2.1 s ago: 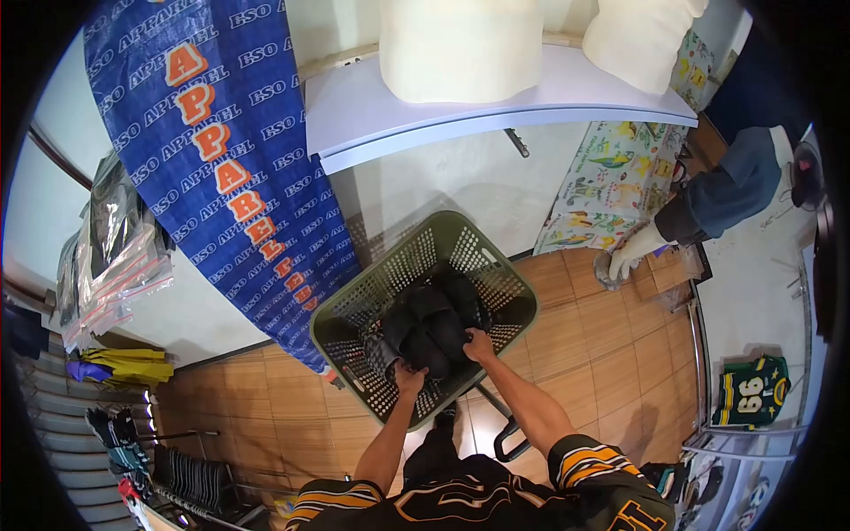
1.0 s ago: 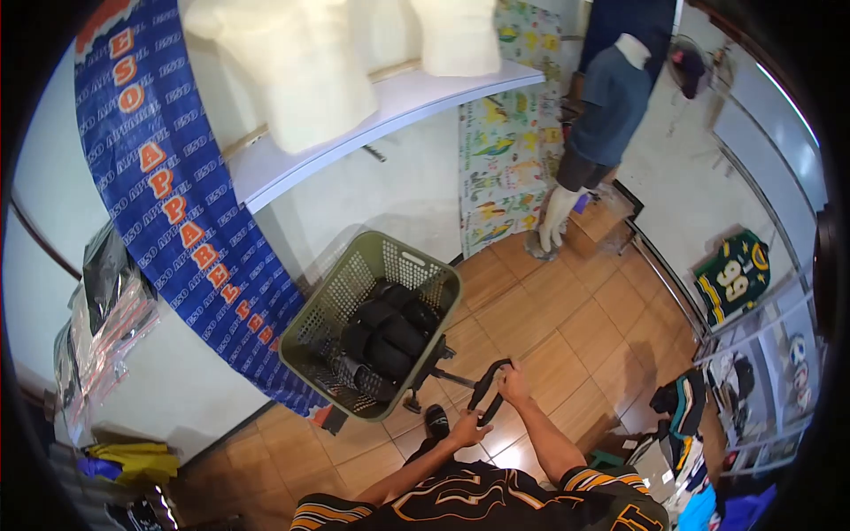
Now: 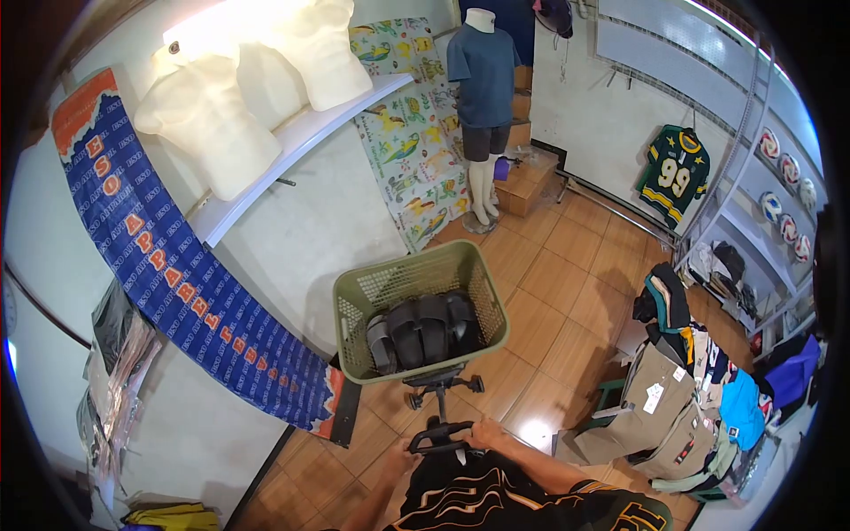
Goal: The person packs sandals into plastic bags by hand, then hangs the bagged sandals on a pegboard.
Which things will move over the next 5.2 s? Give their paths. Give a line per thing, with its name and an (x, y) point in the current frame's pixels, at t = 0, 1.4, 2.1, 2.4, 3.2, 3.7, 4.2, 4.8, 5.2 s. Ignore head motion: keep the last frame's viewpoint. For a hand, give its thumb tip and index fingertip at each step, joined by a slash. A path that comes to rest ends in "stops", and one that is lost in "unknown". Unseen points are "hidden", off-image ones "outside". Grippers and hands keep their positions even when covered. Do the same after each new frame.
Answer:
green basket trolley: (420, 313) (514, 252) (563, 202) (581, 189) (626, 175) (655, 180) (680, 189) (704, 206) (711, 211)
left hand: (424, 456)/(414, 448) (415, 332)/(416, 321) (482, 260)/(474, 245) (505, 236)/(497, 223) (560, 192)/(557, 183) (587, 181)/(586, 173) (615, 178)/(617, 172) (645, 180)/(650, 177) (652, 185)/(660, 184)
right hand: (461, 438)/(477, 432) (455, 365)/(460, 363) (507, 284)/(512, 288) (525, 258)/(529, 260) (576, 216)/(575, 220) (596, 199)/(597, 205) (622, 187)/(622, 194) (645, 196)/(645, 203) (657, 199)/(658, 207)

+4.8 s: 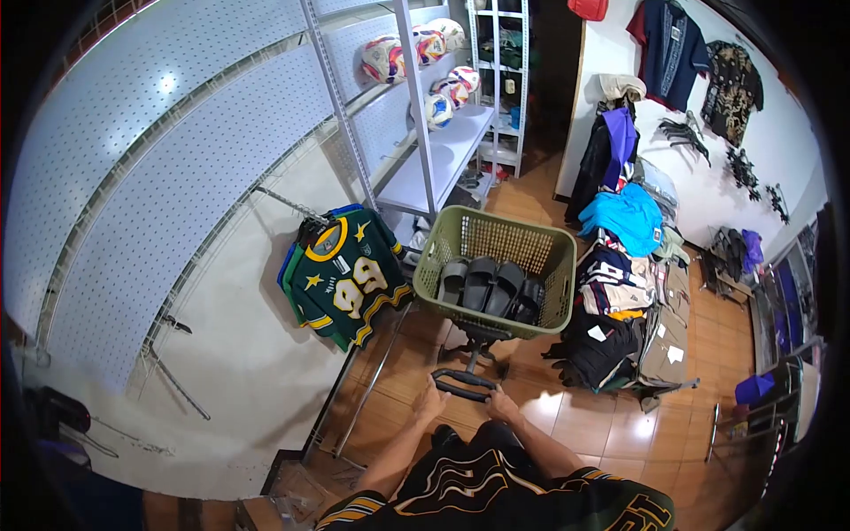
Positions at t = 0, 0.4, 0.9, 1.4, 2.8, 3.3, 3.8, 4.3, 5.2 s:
green basket trolley: (495, 273) (499, 256) (495, 257) (494, 259) (489, 250) stops
pair of matte black slides: (491, 287) (491, 287) (491, 287) (491, 287) (498, 260) (495, 271) (489, 263) (364, 249) (84, 395)
left hand: (448, 395)/(425, 374) (449, 376)/(432, 351) (454, 385)/(435, 355) (453, 387)/(434, 357) (478, 283)/(471, 276) (476, 290)/(459, 286) (464, 283)/(460, 280) (353, 309)/(343, 303) (128, 449)/(120, 446)
right hand: (485, 401)/(488, 398) (490, 377)/(493, 372) (496, 379)/(497, 373) (497, 382)/(500, 373) (515, 283)/(525, 279) (502, 298)/(513, 302) (503, 293)/(510, 293) (406, 286)/(409, 274) (126, 389)/(113, 360)

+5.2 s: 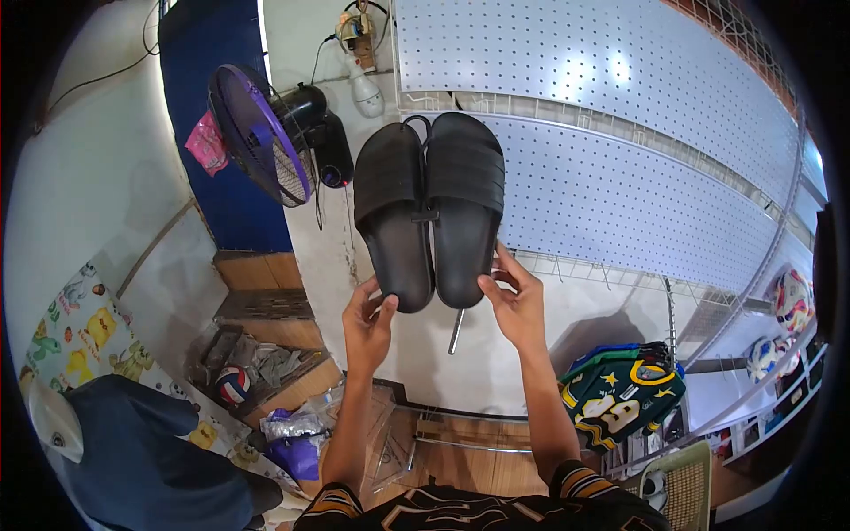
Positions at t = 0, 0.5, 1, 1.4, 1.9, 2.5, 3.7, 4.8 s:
pair of matte black slides: (429, 212) (416, 176) (433, 164) (435, 164) (425, 168) stops
pair of glossy black slides: outside outside outside outside outside outside outside (688, 519)
left hand: (394, 297)/(384, 278) (382, 252)/(373, 232) (407, 225)/(399, 208) (416, 219)/(406, 207) (411, 238)/(395, 225) (492, 483)/(495, 469) outside/(635, 526) (679, 525)/(688, 498)
right hand: (479, 280)/(497, 245) (463, 236)/(479, 205) (467, 215)/(482, 191) (473, 216)/(485, 195) (480, 249)/(492, 230) (528, 504)/(536, 501) outside outside

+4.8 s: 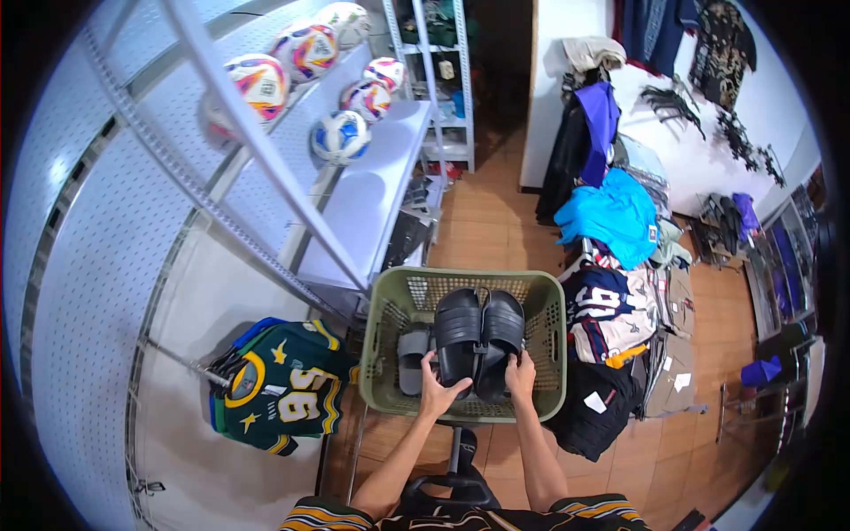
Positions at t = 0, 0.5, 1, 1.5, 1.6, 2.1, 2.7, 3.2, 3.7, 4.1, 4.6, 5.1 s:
pair of glossy black slides: (478, 342) (261, 428) (110, 511) hidden hidden hidden hidden hidden hidden hidden hidden hidden
left hand: (470, 381)/(436, 352) (295, 473)/(236, 457) outside unknown
right hand: (514, 355)/(516, 355) (324, 428)/(327, 400) (134, 508)/(116, 484) unknown

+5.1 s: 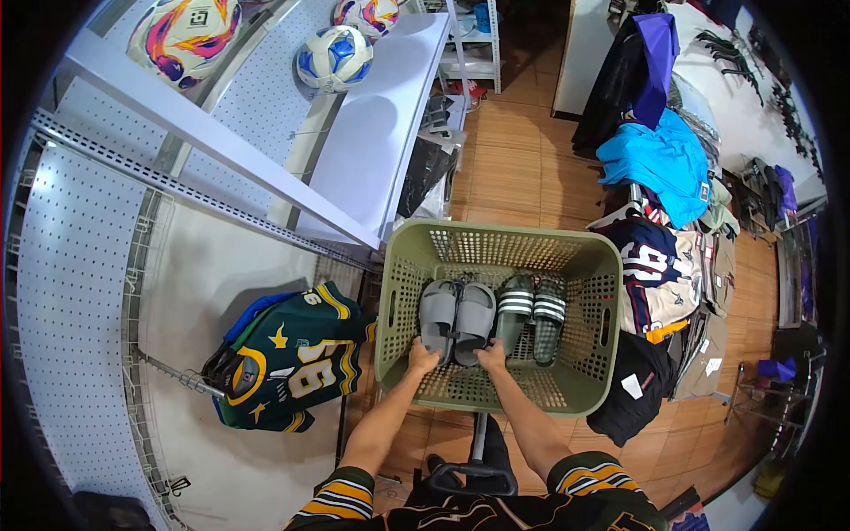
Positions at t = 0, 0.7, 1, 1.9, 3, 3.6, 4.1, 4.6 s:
pair of gray slides: (456, 320) (462, 320) (416, 358) (87, 473) (63, 408) (63, 415) stops
left hand: (440, 351)/(418, 336) (437, 350)/(422, 332) (384, 402)/(370, 370) (148, 527)/(119, 509) (105, 461)/(90, 461) (112, 463)/(98, 462) (170, 491)/(155, 483) (339, 511)/(333, 489)
right hand: (473, 351)/(492, 340) (490, 350)/(498, 337) (467, 393)/(483, 376) (125, 491)/(96, 475) (89, 400)/(71, 377) (95, 421)/(75, 391) (149, 451)/(127, 430) (378, 487)/(380, 476)

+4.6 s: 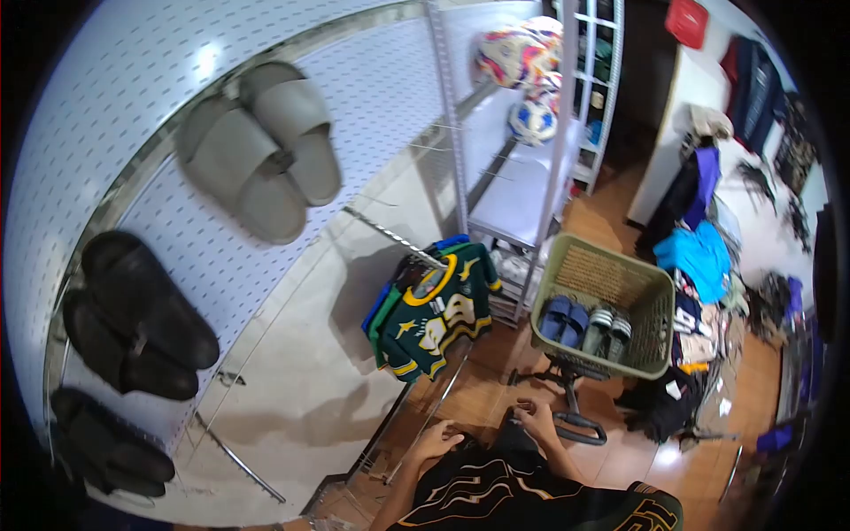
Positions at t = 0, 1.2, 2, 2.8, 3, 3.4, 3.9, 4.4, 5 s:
pair of green white-striped slides: (607, 333) (608, 332) (601, 338) (604, 290) (578, 274) (510, 214) (468, 84) (410, 66) (380, 72)
left hand: (463, 437)/(453, 421) (599, 340)/(588, 338) (597, 343)/(584, 341) (609, 319)/(580, 296) (584, 318)/(547, 290) (505, 296)/(467, 269) (481, 159)/(447, 129) (436, 117)/(403, 97) (417, 134)/(375, 116)
right hand: (518, 406)/(519, 398) (616, 350)/(619, 354) (609, 361)/(614, 361) (612, 334)/(618, 323) (593, 326)/(598, 313) (543, 286)/(546, 260) (519, 148)/(526, 112) (462, 110)/(462, 84) (420, 108)/(425, 83)

